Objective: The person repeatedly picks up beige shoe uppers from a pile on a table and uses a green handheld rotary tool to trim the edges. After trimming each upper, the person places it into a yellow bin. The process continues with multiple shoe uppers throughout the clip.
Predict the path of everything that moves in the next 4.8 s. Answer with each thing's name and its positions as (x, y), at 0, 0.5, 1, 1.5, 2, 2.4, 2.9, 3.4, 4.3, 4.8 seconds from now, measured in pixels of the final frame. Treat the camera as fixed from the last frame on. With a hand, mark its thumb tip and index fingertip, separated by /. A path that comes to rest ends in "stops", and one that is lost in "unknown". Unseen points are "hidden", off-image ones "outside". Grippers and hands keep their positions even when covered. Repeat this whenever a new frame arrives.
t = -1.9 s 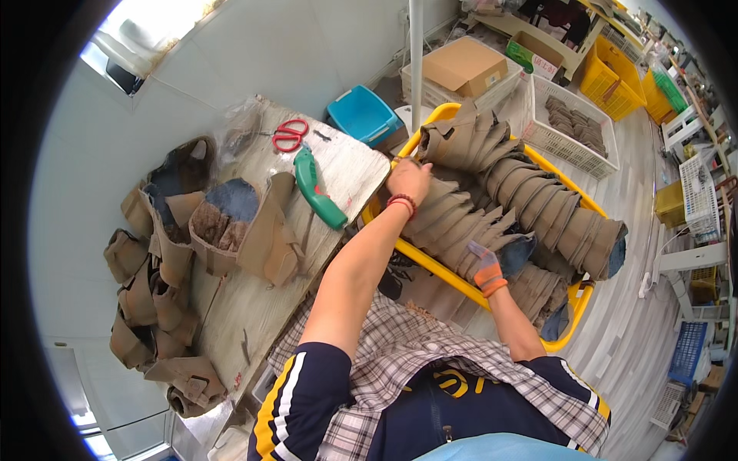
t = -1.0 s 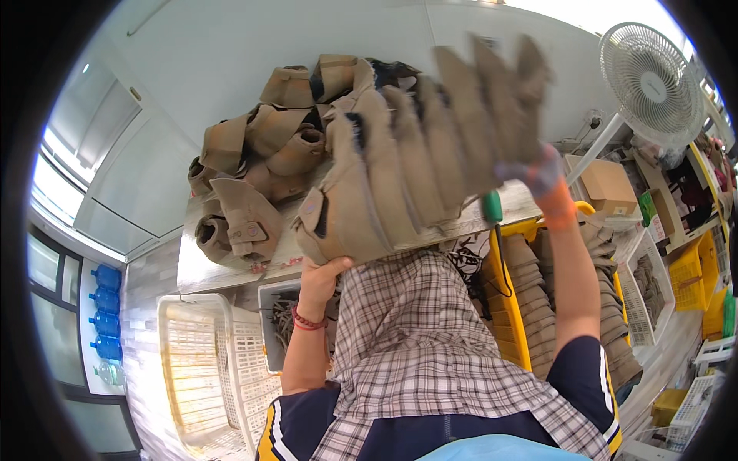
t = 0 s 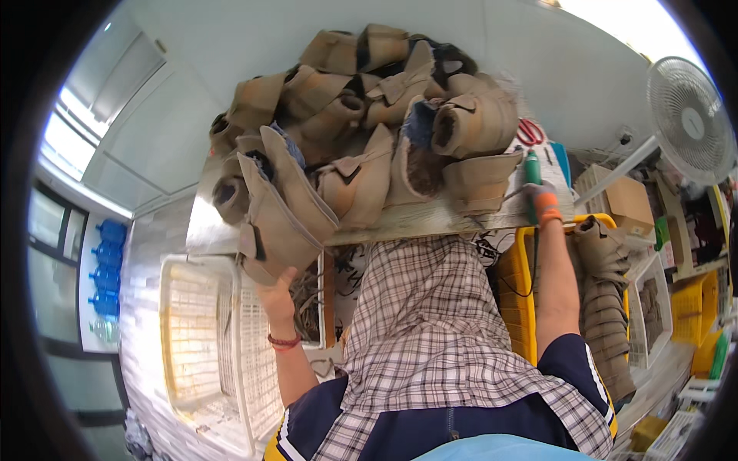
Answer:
green electric trimmer: (532, 182) (557, 201) (520, 241) (530, 251) (528, 260) (518, 262) (495, 268) (464, 268) (495, 227) (506, 209)
beige shoe upper: (272, 233) (209, 272) (298, 230) (324, 228) (338, 223) (332, 229) (320, 240) (287, 228) (254, 119) (287, 82)
beige shoe upper: (302, 190) (202, 211) (345, 169) (379, 171) (394, 173) (388, 173) (362, 168) (335, 156) (316, 74) (391, 52)
left hand: (291, 267)/(271, 248) (179, 286)/(181, 264) (243, 212)/(262, 184) (268, 204)/(287, 183) (281, 200)/(304, 180) (271, 201)/(303, 177) (266, 234)/(285, 196) (314, 273)/(281, 235) (289, 182)/(278, 157) (234, 72)/(250, 59)
right hand: (526, 183)/(529, 185) (557, 202)/(549, 201) (497, 256)/(528, 220) (508, 261)/(533, 228) (500, 269)/(526, 234) (489, 275)/(514, 234) (470, 288)/(485, 242) (444, 289)/(454, 241) (483, 233)/(477, 229) (485, 231)/(497, 212)

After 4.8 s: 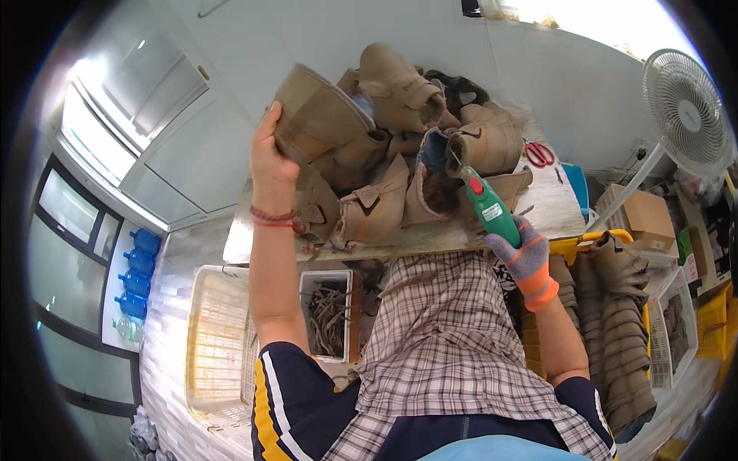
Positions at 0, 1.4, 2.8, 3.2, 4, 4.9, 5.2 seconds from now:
green electric trimmer: (492, 211) (483, 243) (460, 219) (469, 206) (512, 244) (498, 259) (509, 263)
beige shoe upper: (317, 115) (381, 180) (370, 169) (383, 185) (346, 177) stops
beige shoe upper: (399, 89) hidden hidden hidden (342, 85) stops
left hand: (275, 105)/(287, 95) (327, 161)/(342, 152) (387, 230)/(387, 214) (369, 244)/(372, 230) (319, 230)/(315, 234) (356, 243)/(346, 226) (435, 247)/(428, 234)
right hand: (486, 240)/(500, 224) (482, 269)/(503, 233) (458, 252)/(465, 231) (474, 225)/(467, 223) (512, 260)/(510, 260) (497, 277)/(501, 274) (507, 281)/(511, 280)

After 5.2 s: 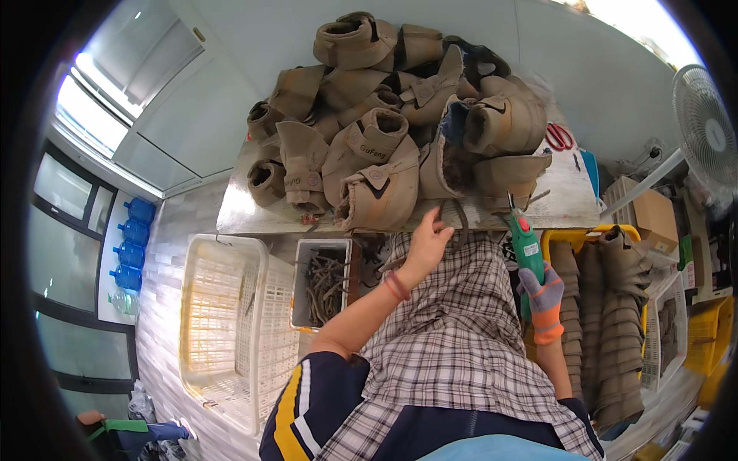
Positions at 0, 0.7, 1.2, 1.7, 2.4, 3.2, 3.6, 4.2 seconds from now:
green electric trimmer: (527, 251) (534, 257) (543, 230) (514, 219) (525, 226) (513, 226) (506, 225) (485, 226)
beige shoe upper: (379, 192) (384, 207) (418, 228) stops
beige shoe upper: (444, 156) (481, 154) (381, 110) (377, 141) (392, 150) (400, 153) (400, 156) (394, 141)
left hand: (449, 224)/(441, 210) (476, 206)/(471, 193) (322, 109)/(338, 95) (316, 132)/(337, 126) (335, 138)/(354, 132) (348, 138)/(371, 132) (345, 144)/(368, 133) (346, 170)/(355, 140)
right hand: (523, 271)/(526, 269) (531, 274)/(533, 273) (531, 256)/(548, 237) (510, 245)/(542, 214) (517, 253)/(547, 222) unknown

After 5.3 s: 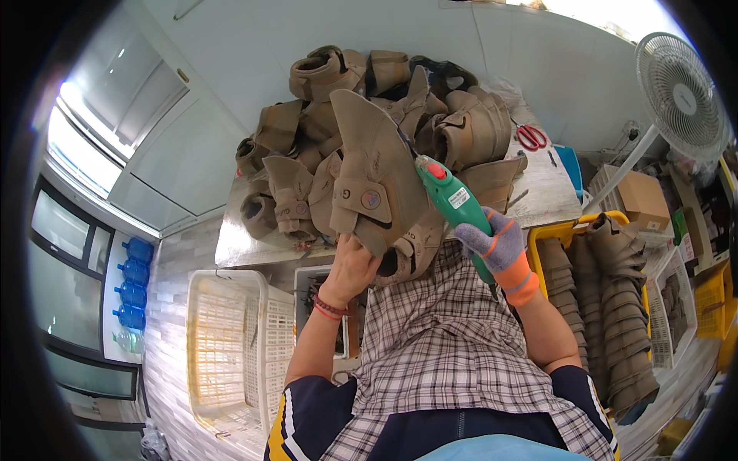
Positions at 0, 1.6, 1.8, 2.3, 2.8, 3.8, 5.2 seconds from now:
green electric trimmer: (457, 205) (552, 246) (546, 244) (522, 224) (492, 243) (469, 240) (464, 235)
beige shoe upper: (375, 179) (410, 86) stops
beige shoe upper: (470, 136) (469, 136) (470, 132) (393, 124) (368, 173) (386, 180) (386, 178)
left hand: (378, 255)/(383, 240) (458, 162)/(448, 153) (457, 151)/(457, 141) (325, 109)/(344, 98) (312, 164)/(325, 155) (335, 176)/(352, 159) (364, 211)/(362, 184)
right hand: (456, 230)/(460, 223) (550, 257)/(547, 263) (544, 254)/(541, 258) (512, 252)/(531, 232) (489, 270)/(510, 238) (464, 273)/(483, 235) (460, 267)/(471, 237)

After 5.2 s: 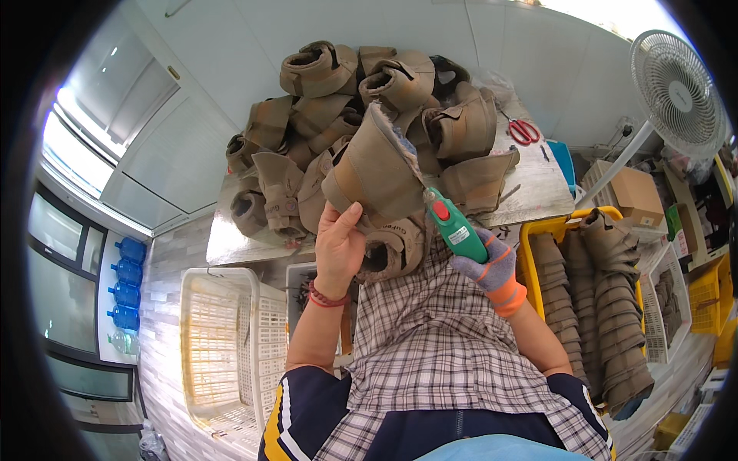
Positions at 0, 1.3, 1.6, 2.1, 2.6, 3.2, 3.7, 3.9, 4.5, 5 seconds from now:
green electric trimmer: (455, 229) (476, 191) (503, 203) (539, 217) (542, 221) (538, 204) (487, 220) (478, 223) (455, 225) (434, 212)
beige shoe upper: (375, 173) (367, 172) (334, 44) (397, 53) stops
beige shoe upper: (459, 128) (459, 128) (459, 128) (459, 128) (474, 116) (386, 112) (339, 166) (345, 170) (342, 186) (323, 190)
beige shoe upper: (484, 113) (484, 113) (484, 113) (484, 113) (492, 105) (433, 106) (389, 145) (393, 154) (383, 151) (355, 144)
left hand: (353, 207)/(351, 179) (356, 246)/(365, 235) (322, 92)/(317, 76) (397, 74)/(395, 69) (464, 119)/(463, 114) (341, 88)/(361, 86) (303, 141)/(321, 138) (308, 146)/(327, 144) (298, 172)/(316, 158) (315, 222)/(315, 196)
right hand: (452, 262)/(463, 232) (479, 213)/(475, 215) (504, 219)/(502, 227) (537, 232)/(533, 237) (542, 234)/(537, 240) (525, 232)/(548, 209) (484, 249)/(507, 216) (478, 251)/(499, 216) (455, 259)/(474, 218) (435, 250)/(444, 217)

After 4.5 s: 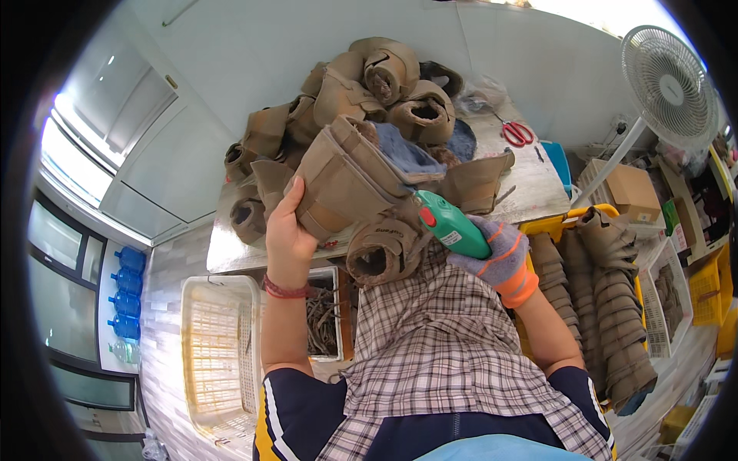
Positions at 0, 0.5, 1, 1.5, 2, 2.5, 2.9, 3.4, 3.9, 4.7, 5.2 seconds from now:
green electric trimmer: (451, 226) (430, 214) (429, 205) (440, 190) (487, 188) (492, 190) (471, 224) (471, 236) (458, 235) (440, 228) (444, 208)
beige shoe upper: (340, 190) (321, 194) (322, 182) (344, 198) (272, 71) (252, 78) (320, 177) (344, 186) (354, 194) (343, 172) (353, 169)
beige shoe upper: (378, 156) (351, 150) (352, 133) (367, 121) (309, 48) (320, 56) stops
left hand: (297, 178)/(314, 164) (315, 226)/(314, 202) (347, 245)/(346, 234) (349, 271)/(364, 254) (275, 112)/(267, 96) (221, 79)/(228, 68) (272, 169)/(285, 158) (297, 177)/(311, 169) (308, 181)/(325, 169) (348, 229)/(345, 201) (364, 242)/(372, 227)
right hand: (452, 259)/(469, 219) (431, 250)/(440, 219) (430, 240)/(439, 218) (440, 208)/(442, 209) (489, 203)/(488, 212) (486, 218)/(496, 199) (471, 253)/(493, 215) (472, 264)/(488, 225) (462, 266)/(477, 225) (439, 268)/(449, 225) (446, 240)/(450, 224)

